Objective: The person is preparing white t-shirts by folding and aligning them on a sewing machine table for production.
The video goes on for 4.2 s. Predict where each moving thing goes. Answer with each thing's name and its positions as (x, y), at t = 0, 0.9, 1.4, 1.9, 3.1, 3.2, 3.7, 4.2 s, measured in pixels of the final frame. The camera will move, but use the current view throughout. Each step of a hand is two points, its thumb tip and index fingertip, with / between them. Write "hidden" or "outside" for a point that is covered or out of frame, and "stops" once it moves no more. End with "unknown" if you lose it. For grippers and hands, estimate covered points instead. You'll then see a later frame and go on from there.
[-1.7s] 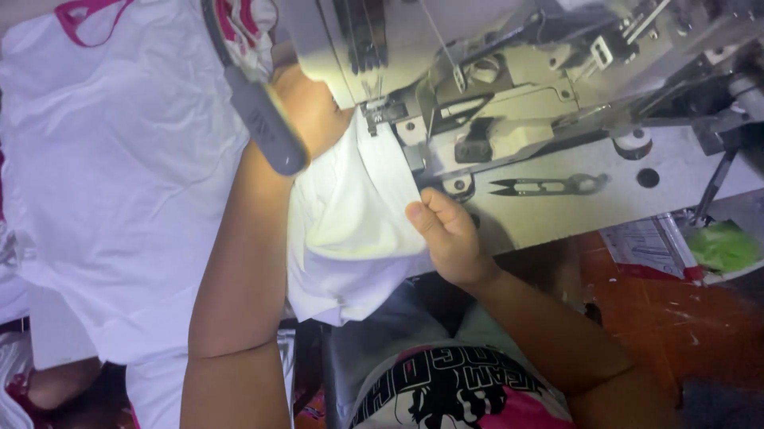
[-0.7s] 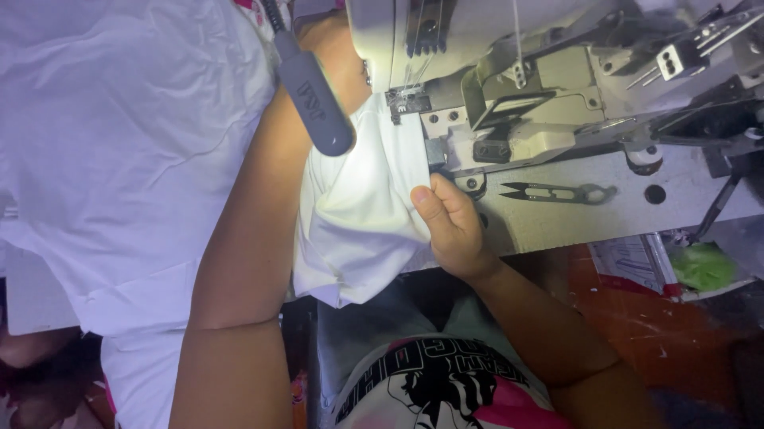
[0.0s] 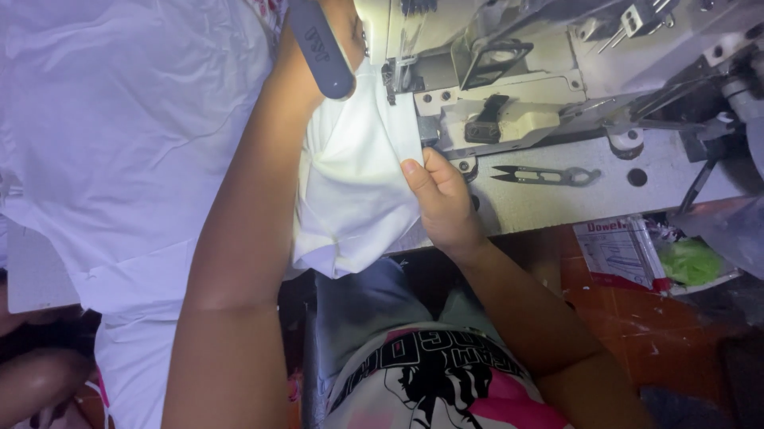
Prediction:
white t-shirt with pink trim: (356, 181) (370, 231) (370, 244) (366, 256) (359, 260) (360, 259) (309, 302) (230, 376)
left hand: (356, 15)/(360, 5) (413, 382)/(392, 377) (398, 365)/(394, 349) (389, 373)/(390, 363) (384, 377)/(389, 353) (379, 375)/(387, 354) (246, 325)/(250, 306) (116, 336)/(134, 322)
right hand: (408, 159)/(409, 183) (408, 317)/(395, 312) (406, 339)/(401, 342) (396, 359)/(393, 366) (394, 350)/(389, 351) (390, 348)/(385, 347) (368, 366)/(382, 353) (312, 318)/(292, 302)

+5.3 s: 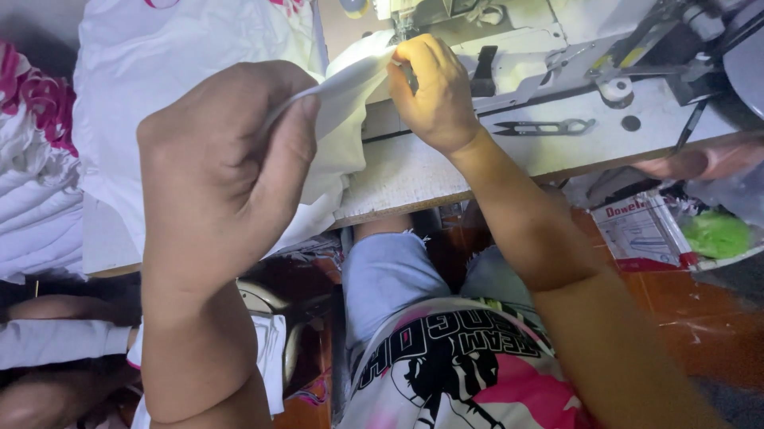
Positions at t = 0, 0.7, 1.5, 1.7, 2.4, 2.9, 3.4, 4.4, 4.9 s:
white t-shirt with pink trim: (332, 131) (321, 132) (377, 136) (373, 156) (386, 162) (372, 119) (384, 91) (326, 95) (328, 102)
left hand: (300, 98)/(317, 107) (282, 80)/(288, 87) (386, 197)/(383, 167) (354, 145)/(330, 127) (389, 93)/(370, 92) (367, 41)/(355, 35) (385, 54)/(388, 32) (324, 124)/(330, 127) (312, 138)/(323, 130)
right hand: (396, 63)/(399, 64) (402, 65)/(405, 71) (410, 242)/(408, 240) (422, 256)/(408, 248) (437, 254)/(421, 247) (430, 160)/(420, 156) (421, 85)/(409, 83) (407, 95)/(404, 107) (403, 93)/(401, 107)

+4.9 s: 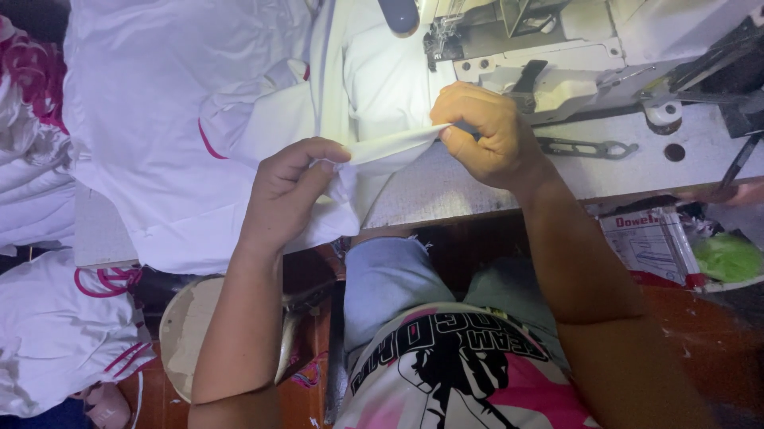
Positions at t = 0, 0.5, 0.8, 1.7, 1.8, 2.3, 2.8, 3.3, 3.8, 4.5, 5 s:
white t-shirt with pink trim: (352, 125) (357, 142) (336, 78) (387, 130) (385, 108) (374, 93) (379, 160) (387, 184) (381, 192) (352, 220) (355, 190)
left hand: (332, 163)/(345, 155) (334, 127)/(338, 137) (393, 159)/(379, 180) (399, 49)/(387, 46) (390, 21)/(378, 19) outside/(318, 1) (442, 331)/(413, 339) (438, 332)/(435, 327) (436, 310)/(424, 279) (289, 210)/(287, 210) (326, 195)/(325, 207)
right hand: (440, 122)/(434, 137) (440, 123)/(427, 129) (434, 121)/(421, 108) (455, 186)/(443, 182) (454, 159)/(443, 156) (460, 103)/(441, 97) (461, 155)/(455, 131) (432, 272)/(424, 260) (434, 280)/(427, 282) (371, 243)/(362, 225) (450, 122)/(449, 97)

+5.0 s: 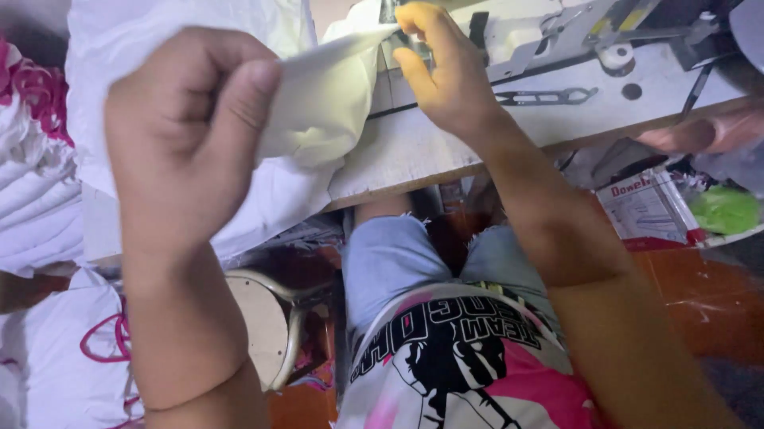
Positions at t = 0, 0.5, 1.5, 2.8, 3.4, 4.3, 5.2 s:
white t-shirt with pink trim: (310, 107) (293, 93) (360, 85) (288, 90) (252, 132) (359, 127) (345, 60)
left hand: (261, 63)/(266, 83) outside/(218, 34) (358, 20)/(340, 5) (301, 188)/(304, 170) (145, 160)/(146, 171) (357, 46)/(343, 71) outside
right hand: (399, 58)/(394, 33) (395, 48)/(408, 64) (413, 149)/(407, 153) (382, 62)/(368, 63) (380, 77)/(379, 82) (403, 254)/(410, 264) (395, 69)/(393, 79)

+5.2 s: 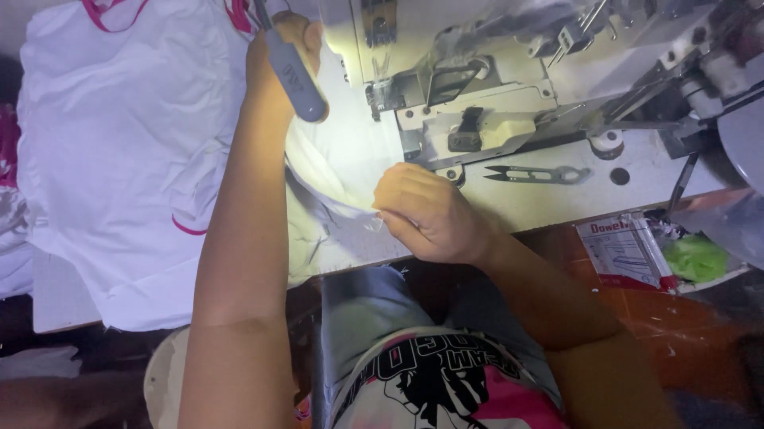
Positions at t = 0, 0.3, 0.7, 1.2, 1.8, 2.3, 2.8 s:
white t-shirt with pink trim: (328, 155) (330, 145) (322, 162) (310, 174) (359, 206) (346, 174) (339, 159)
left hand: (315, 20)/(308, 44) (319, 43)/(305, 44) (318, 209)/(293, 214) (360, 309)/(339, 302) (366, 140)/(353, 134) (349, 75)/(333, 41) (341, 47)/(329, 17)
right hand: (380, 206)/(377, 213) (385, 174)/(382, 184) (385, 170)/(386, 181) (366, 271)/(367, 272) (380, 297)/(379, 298) (380, 235)/(375, 236) (375, 207)/(371, 212)

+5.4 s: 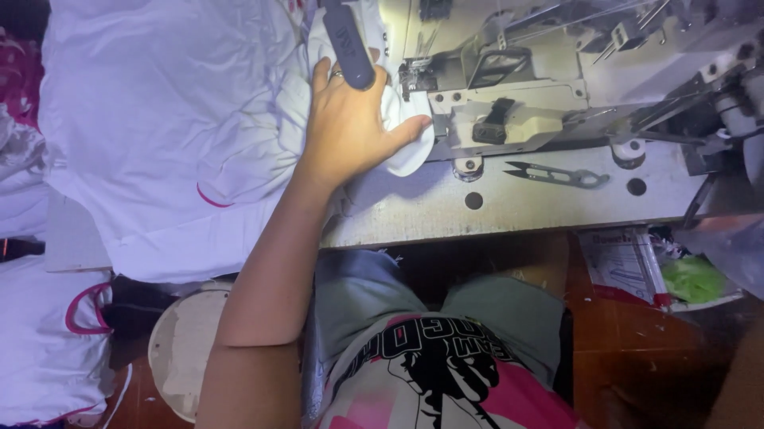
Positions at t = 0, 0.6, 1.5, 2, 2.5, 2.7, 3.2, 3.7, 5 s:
white t-shirt with pink trim: (286, 137) (302, 112) (304, 114) (302, 115) (344, 134) (289, 157) (310, 150) (317, 171) (356, 303)
metal thread snips: (556, 175) (556, 175) (556, 175) (556, 175) (556, 175) (556, 175) (551, 186) (439, 191) (568, 216)
left hand: (428, 118)/(381, 99) (429, 110)/(390, 79) (430, 109)/(390, 84) (414, 87)/(398, 70) (367, 45)/(373, 41) (309, 24)/(283, 14) (380, 223)/(359, 226) (411, 236)/(387, 249) outside/(382, 406)
right hand: (664, 232)/(662, 253) (743, 168)/(735, 176) unknown

